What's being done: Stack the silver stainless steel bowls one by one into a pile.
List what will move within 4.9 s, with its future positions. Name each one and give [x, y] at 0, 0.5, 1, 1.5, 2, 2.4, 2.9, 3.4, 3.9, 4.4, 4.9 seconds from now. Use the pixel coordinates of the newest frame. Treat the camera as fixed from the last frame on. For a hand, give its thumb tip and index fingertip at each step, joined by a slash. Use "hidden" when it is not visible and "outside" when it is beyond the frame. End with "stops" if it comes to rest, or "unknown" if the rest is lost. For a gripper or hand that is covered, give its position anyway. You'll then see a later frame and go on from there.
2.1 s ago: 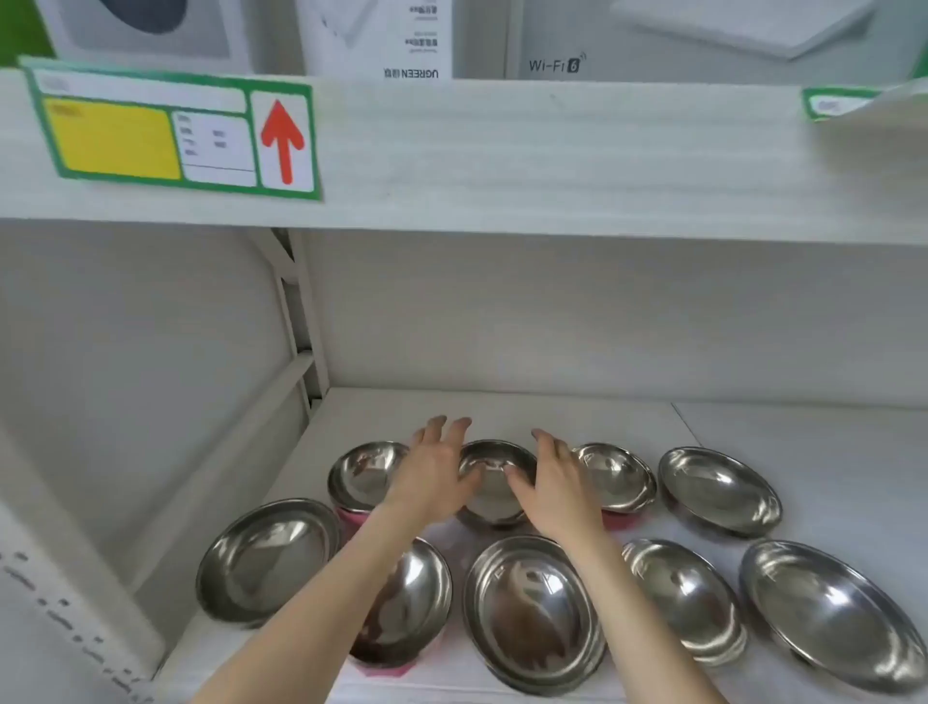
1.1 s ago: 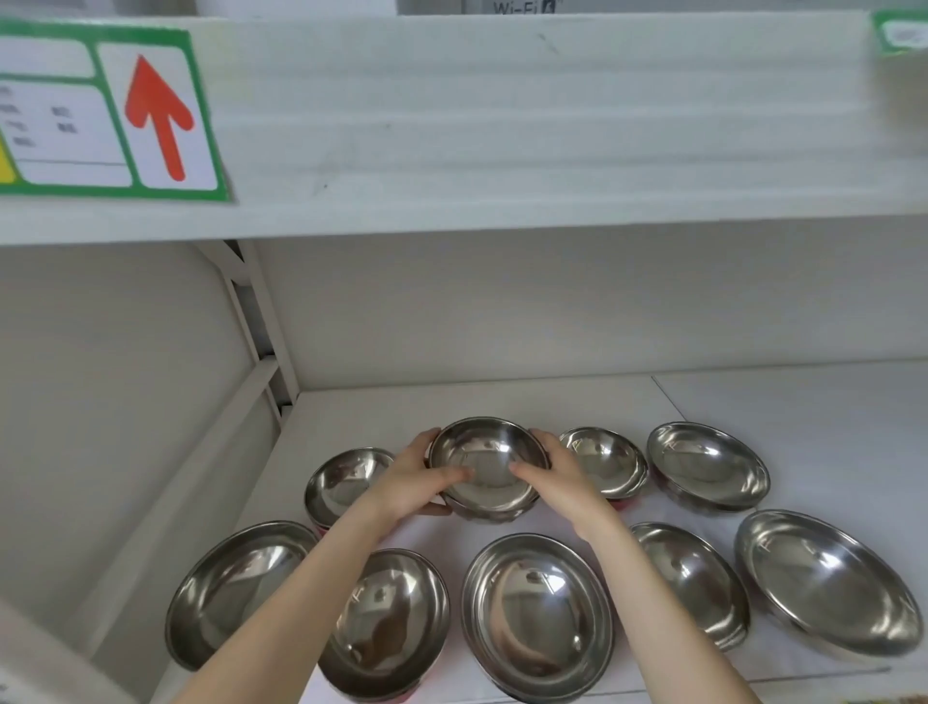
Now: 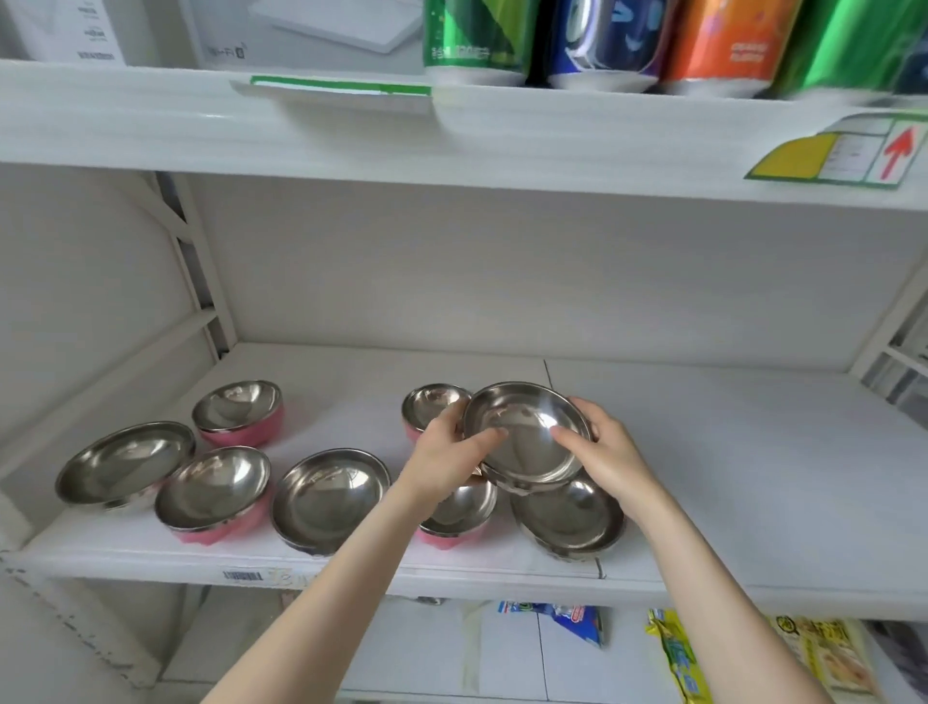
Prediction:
silver steel bowl: [525, 435] [577, 486] [574, 495] [573, 506] stops
silver steel bowl: [126, 464] [126, 464] [126, 464] [126, 464] [126, 464] [126, 464] [126, 464] [126, 464] [128, 463] [158, 421] [284, 432]
left hand: [502, 431]/[480, 398] [565, 481]/[548, 469] [561, 491]/[545, 489] [522, 524]/[500, 468] [382, 515]/[369, 462] [264, 481]/[254, 438] [124, 474]/[123, 436] [113, 481]/[96, 433] [110, 467]/[102, 450] [125, 423]/[120, 397] [250, 437]/[239, 395]
right hand: [548, 431]/[555, 401] [598, 475]/[599, 450] [600, 483]/[599, 459] [604, 487]/[621, 427] [486, 487]/[525, 424] [354, 459]/[400, 400] [204, 453]/[265, 415] [148, 453]/[204, 440] [152, 447]/[195, 447] [182, 411]/[233, 397] [312, 420]/[358, 399]

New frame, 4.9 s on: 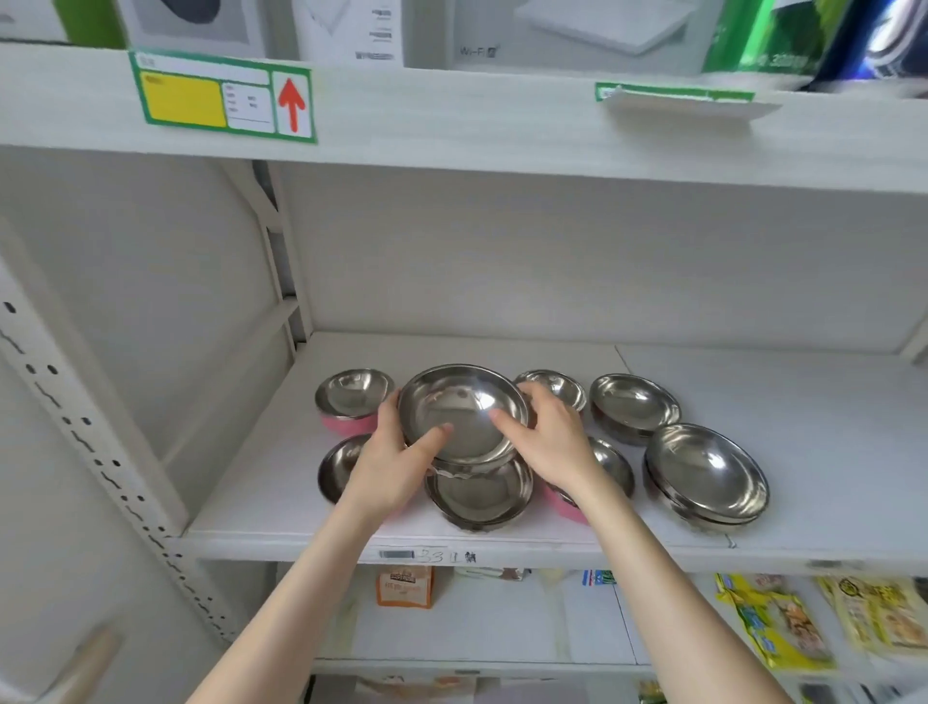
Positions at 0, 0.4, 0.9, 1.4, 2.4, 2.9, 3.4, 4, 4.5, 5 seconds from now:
silver steel bowl: [463, 417] [601, 439] [720, 443] [711, 463] [731, 482] stops
silver steel bowl: [480, 496] [480, 496] [480, 496] [480, 496] [480, 496] [480, 496] [480, 496] [480, 465] [525, 428] [661, 424]
left hand: [450, 422]/[408, 382] [594, 441]/[542, 400] [715, 437]/[646, 409] [715, 457]/[652, 435] [572, 555]/[545, 479] [442, 520]/[413, 462] [452, 474]/[435, 422] [460, 451]/[445, 426] [502, 428]/[481, 386] [639, 419]/[607, 383]
right hand: [491, 405]/[511, 385] [635, 431]/[644, 411] [747, 434]/[747, 416] [737, 460]/[734, 444] [691, 528]/[720, 465] [520, 539]/[554, 483] [496, 502]/[535, 484] [499, 477]/[521, 454] [553, 431]/[564, 410] [693, 422]/[689, 407]

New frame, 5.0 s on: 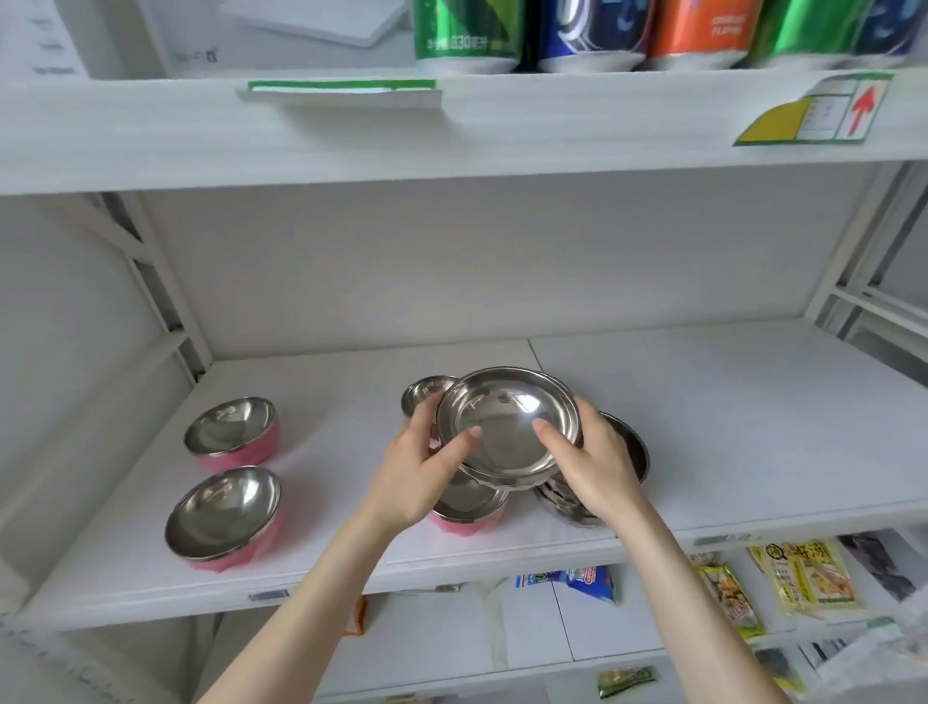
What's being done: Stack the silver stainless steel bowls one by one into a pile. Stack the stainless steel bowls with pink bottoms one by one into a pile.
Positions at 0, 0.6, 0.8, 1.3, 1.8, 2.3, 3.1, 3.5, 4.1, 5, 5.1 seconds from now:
silver steel bowl: [508, 425] [589, 432] [577, 444] [587, 457] stops
silver steel bowl: [529, 395] [529, 395] [529, 395] [529, 395] [529, 395] [529, 395] [530, 399] [529, 400] [531, 382] [593, 359] [601, 377]
left hand: [476, 424]/[454, 388] [600, 428]/[538, 400] [588, 433]/[540, 413] [589, 453]/[538, 416] [568, 404]/[525, 355] [525, 372]/[494, 330] [528, 406]/[489, 374] [535, 421]/[488, 373] [540, 394]/[482, 350] [625, 390]/[530, 320] [636, 412]/[539, 340]
right hand: [535, 419]/[539, 403] [632, 413]/[621, 409] [623, 421]/[609, 416] [632, 439]/[648, 393] [618, 395]/[633, 333] [560, 359]/[569, 312] [551, 398]/[556, 383] [548, 397]/[550, 393] [547, 376]/[547, 370] [628, 347]/[621, 345] [637, 364]/[628, 359]

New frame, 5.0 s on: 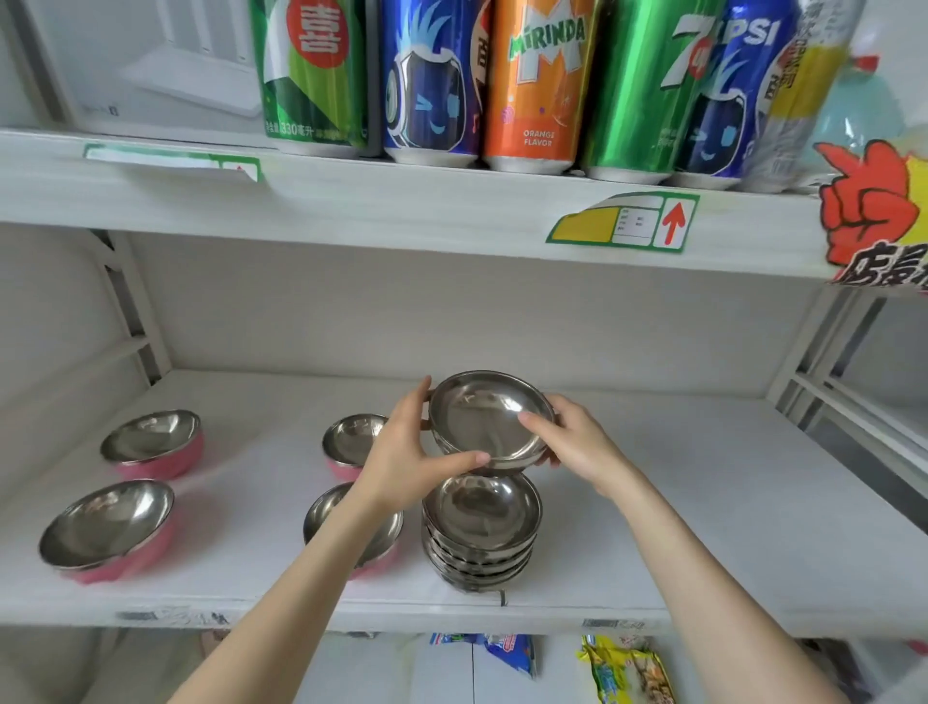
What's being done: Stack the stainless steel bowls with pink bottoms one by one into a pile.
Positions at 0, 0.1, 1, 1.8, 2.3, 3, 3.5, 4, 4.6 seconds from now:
silver steel bowl: [490, 420] [495, 439] [485, 495] stops
pink-bottomed steel bowl: [152, 443] [152, 443] [152, 443] [152, 443] [152, 443] [155, 444] [156, 438] [168, 410] [292, 448]
left hand: [490, 457]/[428, 373] [495, 480]/[433, 394] [472, 534]/[421, 459] [106, 662]/[86, 564] [69, 509]/[52, 443] [125, 433]/[122, 412] [132, 433]/[138, 433] [135, 400]/[143, 400] [254, 439]/[265, 437]
right hand: [519, 412]/[520, 409] [525, 431]/[525, 424] [521, 491]/[525, 485] [231, 631]/[298, 539] [145, 490]/[201, 430] [171, 437]/[215, 418] [167, 429]/[189, 418] [181, 407]/[199, 391] [301, 443]/[312, 426]

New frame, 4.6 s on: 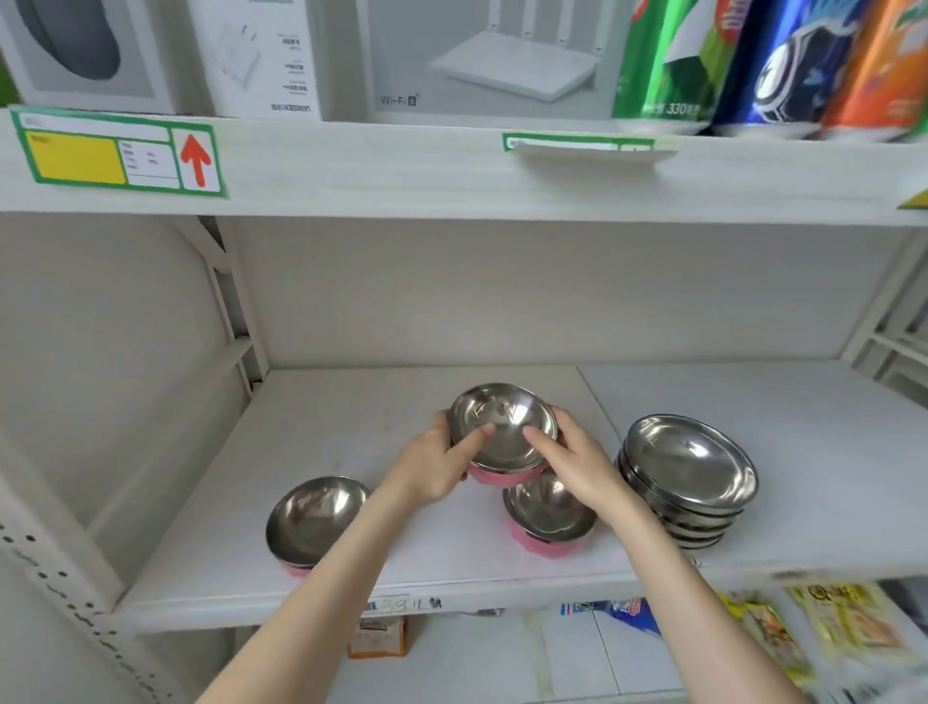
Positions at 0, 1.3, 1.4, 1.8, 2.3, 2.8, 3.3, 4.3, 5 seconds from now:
pink-bottomed steel bowl: [502, 433] [556, 488] [558, 508] stops
pink-bottomed steel bowl: [513, 430] [513, 430] [513, 430] [513, 430] [513, 430] [513, 430] [511, 426] [556, 436] [559, 477]
left hand: [492, 424]/[468, 424] [535, 495]/[493, 461] [518, 508]/[479, 457] [432, 547]/[402, 474] [469, 430]/[447, 374] [497, 420]/[469, 389] [506, 419]/[486, 413] [547, 428]/[520, 421] [548, 469]/[518, 462]
right hand: [525, 426]/[525, 410] [572, 505]/[603, 459] [565, 517]/[597, 460] [495, 555]/[532, 476] [519, 429]/[553, 378] [521, 417]/[537, 395] [520, 415]/[525, 409] [579, 416]/[587, 401] [578, 468]/[604, 454]

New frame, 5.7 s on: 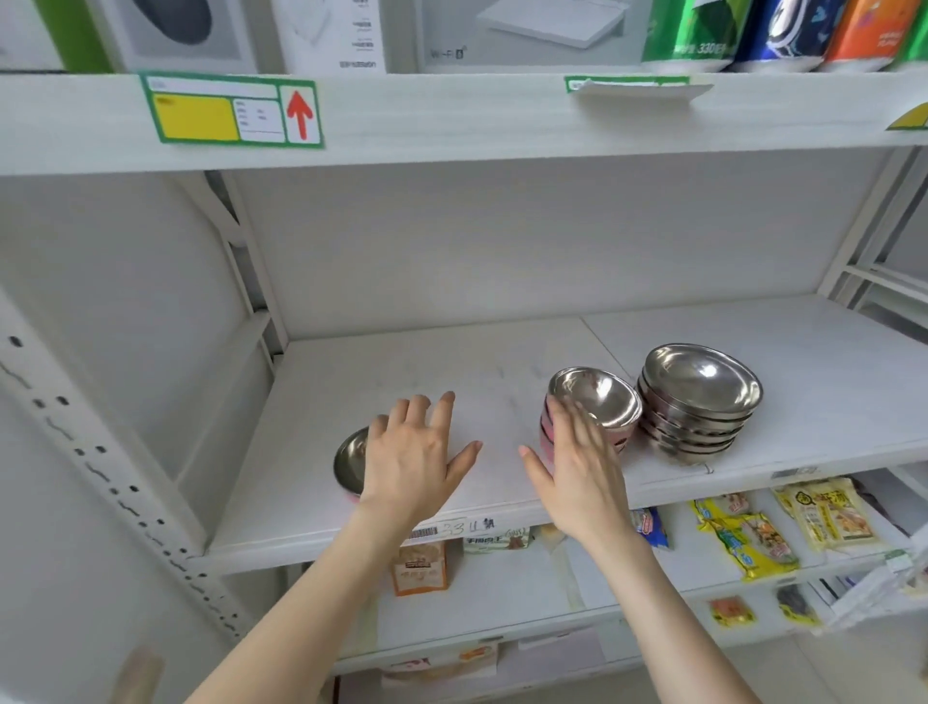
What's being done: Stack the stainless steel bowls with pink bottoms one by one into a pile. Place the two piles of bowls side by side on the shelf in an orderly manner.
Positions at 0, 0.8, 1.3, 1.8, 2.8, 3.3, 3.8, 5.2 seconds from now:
pink-bottomed steel bowl: [354, 462] [393, 469] [405, 463] [466, 422] [591, 381] [587, 390] [618, 383] [618, 383]
left hand: [475, 438]/[443, 391] [353, 460]/[339, 439] [376, 455]/[360, 433] [451, 417]/[422, 396] [601, 370]/[553, 358] [589, 378]/[536, 358] [677, 405]/[630, 353] [706, 397]/[686, 374]
right hand: [525, 444]/[553, 395] [391, 454]/[421, 426] [409, 447]/[431, 421] [484, 406]/[500, 374] [618, 363]/[623, 342] [614, 373]/[620, 343] [732, 397]/[748, 343] [738, 389]/[708, 393]

